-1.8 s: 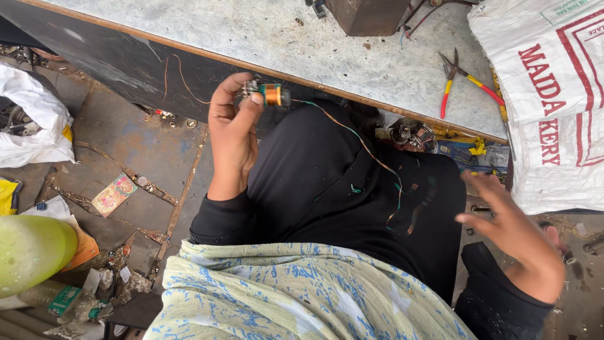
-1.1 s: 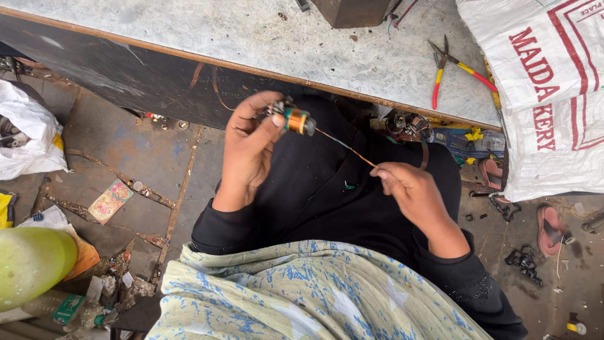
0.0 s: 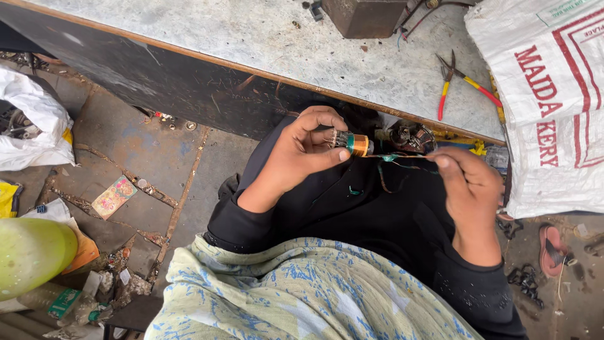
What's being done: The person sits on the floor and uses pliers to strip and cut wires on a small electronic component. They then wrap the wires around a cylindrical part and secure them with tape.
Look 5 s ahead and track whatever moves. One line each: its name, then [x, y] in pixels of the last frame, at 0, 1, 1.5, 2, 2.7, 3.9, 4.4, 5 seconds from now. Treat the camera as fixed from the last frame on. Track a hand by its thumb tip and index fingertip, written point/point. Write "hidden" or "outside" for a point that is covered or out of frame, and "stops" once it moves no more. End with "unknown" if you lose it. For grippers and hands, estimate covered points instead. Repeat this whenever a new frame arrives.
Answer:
small transformer coil with pins: [353, 144] [338, 137] [329, 133] [307, 115] [292, 107] hidden [205, 112] [329, 177]
long copper wire strand: [408, 157] [379, 157] [372, 162] [363, 152] [356, 145] [345, 157] [466, 145] [350, 170]
left hand: [347, 159]/[348, 135] [325, 139]/[322, 116] [318, 134]/[316, 112] [296, 114]/[290, 96] [277, 106]/[271, 89] unknown
right hand: [435, 156]/[429, 154] [392, 168]/[392, 149] [388, 175]/[384, 172] [393, 171]/[383, 161] [377, 184]/[380, 174] [516, 199]/[520, 199] [463, 183]/[448, 185] [370, 192]/[358, 180]

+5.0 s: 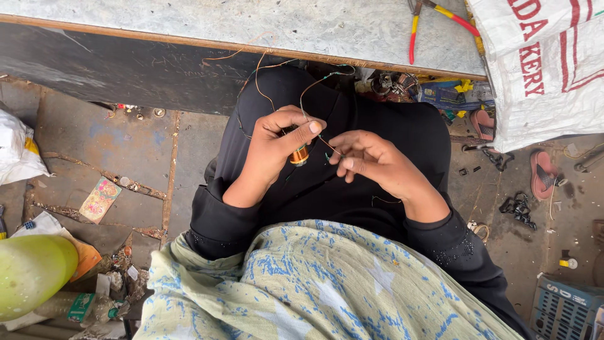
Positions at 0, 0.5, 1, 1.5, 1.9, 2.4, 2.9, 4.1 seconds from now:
small transformer coil with pins: [298, 152] [299, 146] [307, 152] [247, 120] [202, 105] [172, 100] [151, 95] [256, 121]
long copper wire strand: [321, 140] [328, 139] [331, 139] [310, 123] [294, 120] [293, 124] [238, 99] [330, 121]
left hand: [315, 128]/[320, 125] [312, 123]/[316, 122] [321, 128]/[324, 129] [248, 93]/[249, 89] [227, 77]/[225, 83] [160, 65]/[167, 69] [125, 66]/[132, 63] [248, 88]/[258, 84]
right hand: [347, 160]/[333, 148] [348, 154]/[347, 153] [348, 147]/[340, 143] [370, 149]/[366, 153] [366, 162]/[364, 166] [405, 162]/[402, 165] [453, 153]/[477, 127] [387, 149]/[378, 152]

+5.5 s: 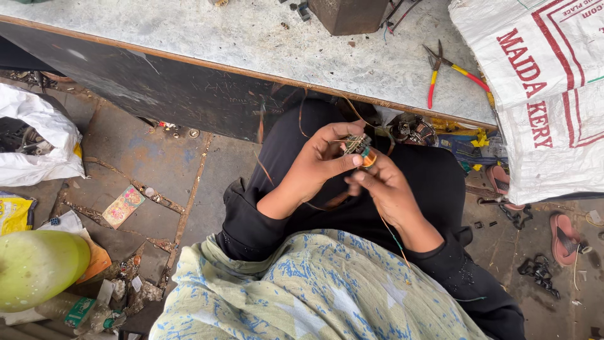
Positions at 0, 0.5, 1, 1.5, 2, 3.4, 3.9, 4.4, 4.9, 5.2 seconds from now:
small transformer coil with pins: [361, 151] [358, 156] [360, 163] [355, 162] [353, 156] [310, 135] [296, 118] [352, 172] [234, 118] [305, 140]
long copper wire strand: [385, 225] [379, 213] [384, 208] [381, 207] [398, 164] [368, 166] [368, 155] [403, 169] [375, 147] [372, 206]
left hand: [356, 158]/[359, 130] [354, 165]/[359, 145] [354, 161]/[364, 154] [346, 150]/[352, 151] [357, 162]/[356, 151] [306, 132]/[306, 127] [289, 117]/[289, 111] [350, 175]/[353, 161] [227, 116]/[227, 108] [303, 142]/[304, 132]
right hand: [356, 175]/[351, 155] [370, 176]/[371, 167] [378, 173]/[375, 170] [372, 179]/[369, 177] [420, 167]/[417, 165] [391, 185]/[391, 181] [441, 173]/[447, 160] [367, 187]/[365, 169] [537, 170]/[527, 176] [443, 224]/[451, 149]

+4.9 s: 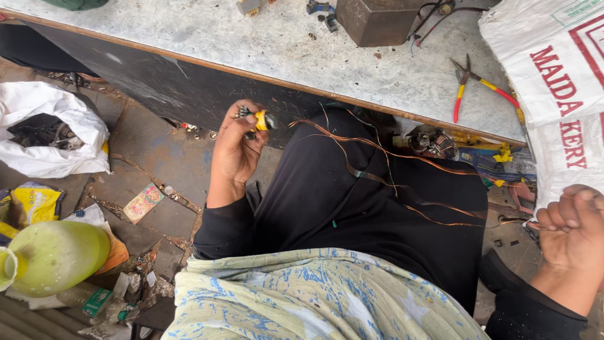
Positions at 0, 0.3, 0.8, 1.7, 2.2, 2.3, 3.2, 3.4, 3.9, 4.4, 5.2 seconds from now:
small transformer coil with pins: [259, 120] [326, 145] [300, 136] [323, 145] [340, 165] [349, 168] [371, 171] [374, 173] [374, 174] [389, 185] [386, 190]
long copper wire strand: [396, 156] [390, 215] [400, 155] [405, 167] [409, 153] [421, 168] [410, 187] [384, 189] [393, 185] [409, 154] [423, 180]
left hand: [252, 118]/[252, 110] [324, 147]/[326, 137] [297, 136]/[297, 125] [323, 151]/[322, 136] [337, 174]/[344, 154] [344, 183]/[353, 158] [361, 186]/[365, 164] [365, 185]/[363, 170] [362, 170]/[366, 164] [383, 193]/[388, 180] [371, 177]/[384, 179]
right hand: [570, 190]/[558, 195] [463, 239]/[476, 162] [508, 175]/[495, 181] [496, 192]/[483, 195] [470, 200]/[487, 164] [440, 195]/[476, 145] [434, 207]/[420, 207] [439, 193]/[424, 207] [448, 182]/[434, 197] [433, 176]/[426, 192] [444, 166]/[459, 150]

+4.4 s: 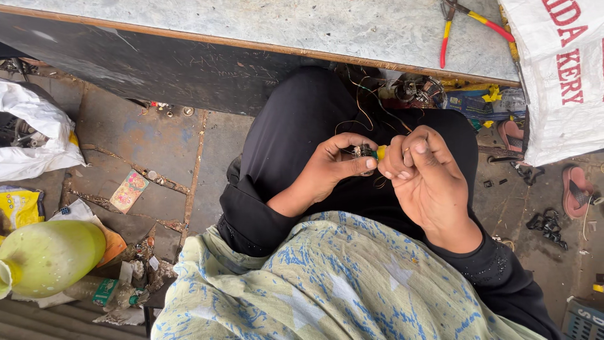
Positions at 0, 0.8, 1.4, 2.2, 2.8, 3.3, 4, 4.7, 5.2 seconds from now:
small transformer coil with pins: [374, 153] [370, 159] [362, 155] [360, 153] [364, 156] [364, 148] [370, 155] [372, 155] [370, 175]
long copper wire strand: [392, 118] [414, 144] [405, 125] [393, 121] [389, 119] [379, 114] [402, 124] [381, 115] [381, 115]
left hand: [368, 162]/[373, 147] [353, 147]/[368, 146] [360, 160]/[363, 147] [364, 168]/[358, 149] [362, 163]/[365, 145] [369, 170]/[363, 139] [370, 182]/[372, 145] [368, 164]/[373, 142] [362, 161]/[369, 160]
right hand: [420, 142]/[413, 160] [431, 128]/[447, 107] [374, 163]/[377, 152] [368, 159]/[377, 151] [380, 155]/[384, 150] [372, 158]/[379, 149] [380, 163]/[389, 158] [384, 164]/[389, 151] [390, 183]/[382, 168]

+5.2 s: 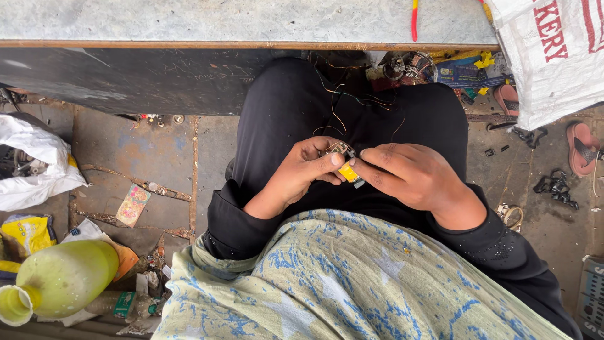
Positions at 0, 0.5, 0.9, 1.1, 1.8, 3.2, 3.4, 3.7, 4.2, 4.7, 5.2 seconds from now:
small transformer coil with pins: [348, 168] [349, 171] [349, 173] [347, 176] [351, 183] [345, 166] [341, 161] [341, 150] [325, 136] [310, 125] [346, 162]
long copper wire strand: [362, 101] [362, 101] [362, 101] [362, 101] [362, 101] [388, 188] [383, 191] [377, 106] [374, 108] [368, 146] [377, 164]
left hand: [338, 154]/[350, 151] [341, 158]/[350, 155] [339, 159]/[351, 159] [341, 161]/[350, 163] [345, 168]/[357, 167] [333, 167]/[344, 147] [328, 154]/[341, 138] [329, 160]/[324, 104] [331, 140]/[353, 133] [325, 129]/[337, 134] [352, 170]/[351, 190]
right hand: [368, 174]/[357, 161] [361, 167]/[363, 160] [363, 173]/[359, 164] [365, 178]/[357, 169] [361, 173]/[366, 174] [382, 142]/[376, 133] [362, 168]/[357, 138] [355, 171]/[351, 143] [344, 164]/[339, 137] [357, 164]/[360, 163] [419, 122]/[408, 147]

